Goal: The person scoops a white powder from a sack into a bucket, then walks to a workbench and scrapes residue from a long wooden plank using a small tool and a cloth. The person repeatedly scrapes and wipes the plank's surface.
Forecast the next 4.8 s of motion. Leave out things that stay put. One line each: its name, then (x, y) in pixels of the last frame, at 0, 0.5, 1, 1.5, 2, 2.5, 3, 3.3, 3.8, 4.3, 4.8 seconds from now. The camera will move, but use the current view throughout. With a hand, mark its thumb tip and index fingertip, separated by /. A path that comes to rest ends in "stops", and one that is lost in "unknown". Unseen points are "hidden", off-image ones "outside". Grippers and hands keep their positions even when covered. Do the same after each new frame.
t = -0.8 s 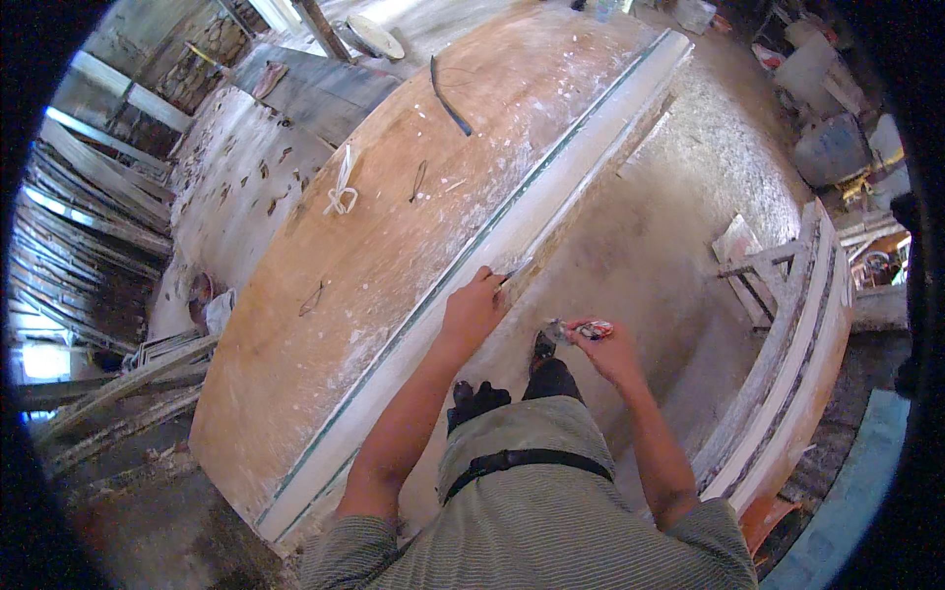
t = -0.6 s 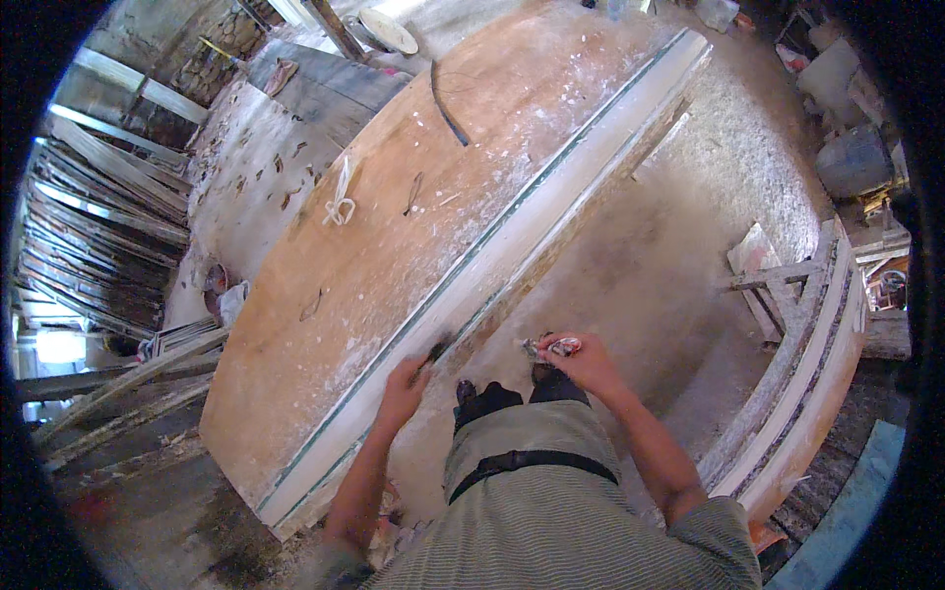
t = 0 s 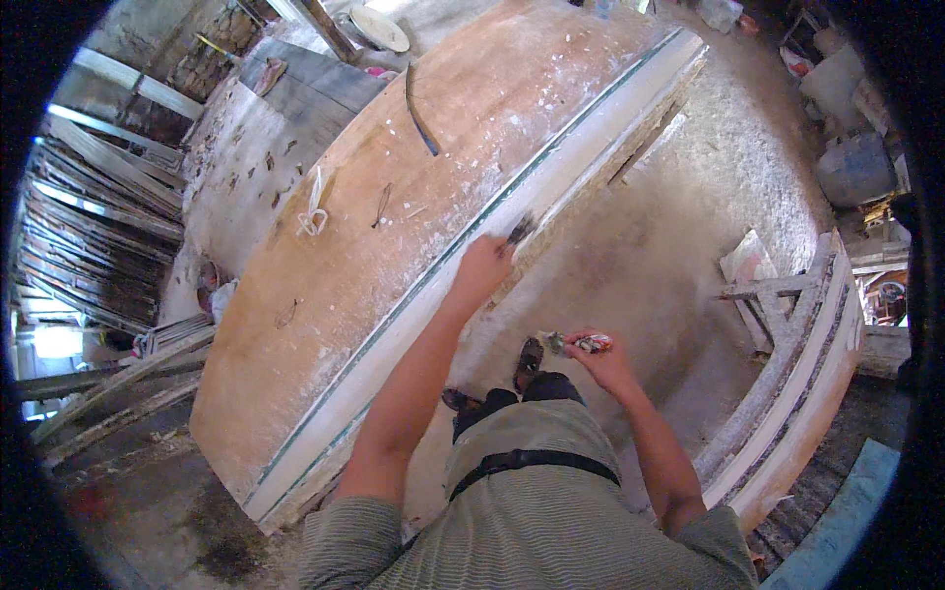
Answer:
metal scraper with dark handle: (517, 235) (481, 287) (408, 268) (286, 501) (291, 527) (272, 460) (317, 474) (355, 434) (447, 331) (548, 216) (462, 298)
small red-handled brush: (574, 344) (602, 335) (437, 354) (424, 258) (408, 310) (315, 475) (542, 313) (509, 345) (502, 349) (630, 263) (680, 257)
left hand: (505, 258)/(500, 253) (463, 309)/(470, 292) (422, 276)/(419, 259) (301, 512)/(299, 510) (303, 536)/(301, 534) (281, 471)/(276, 463) (314, 487)/(314, 475) (346, 452)/(350, 437) (435, 351)/(441, 340) (531, 235)/(535, 227) (471, 301)/(473, 290)
right hand: (570, 350)/(571, 344) (600, 340)/(602, 336) (452, 361)/(436, 362) (427, 268)/(414, 264) (410, 320)/(405, 313) (332, 475)/(321, 475) (527, 313)/(535, 304) (506, 348)/(508, 341) (497, 353)/(500, 344) (626, 269)/(629, 263) (677, 261)/(679, 258)

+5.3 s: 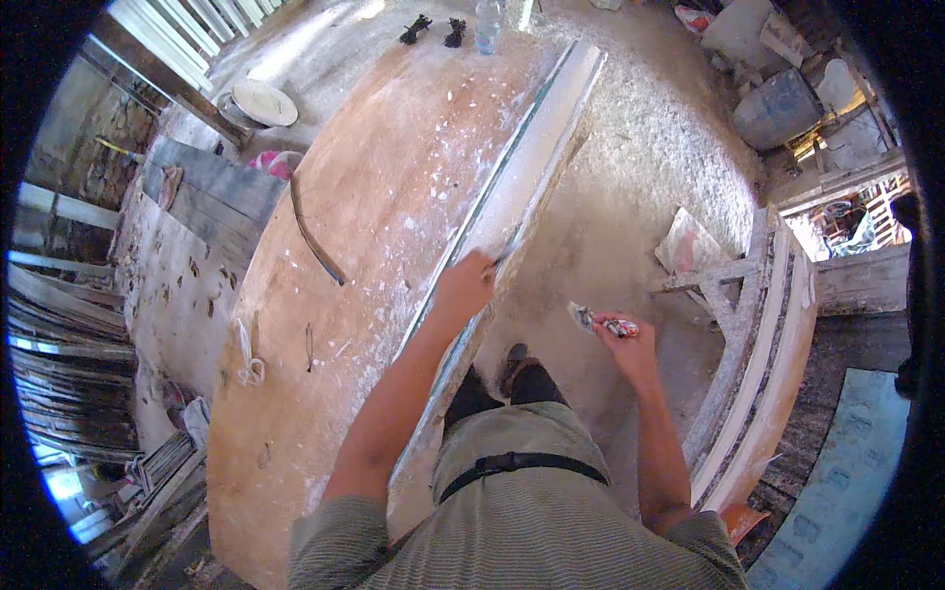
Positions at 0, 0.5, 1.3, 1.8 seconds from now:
metal scraper with dark handle: (498, 260) (507, 249) (516, 193) (473, 230)
small red-handled brush: (602, 322) (628, 256) (617, 221) (553, 260)
left hand: (489, 278)/(487, 266) (493, 275)/(494, 265) (520, 204)/(505, 210) (477, 247)/(471, 245)
right hand: (598, 328)/(601, 321) (628, 263)/(628, 257) (620, 226)/(616, 221) (557, 256)/(549, 252)

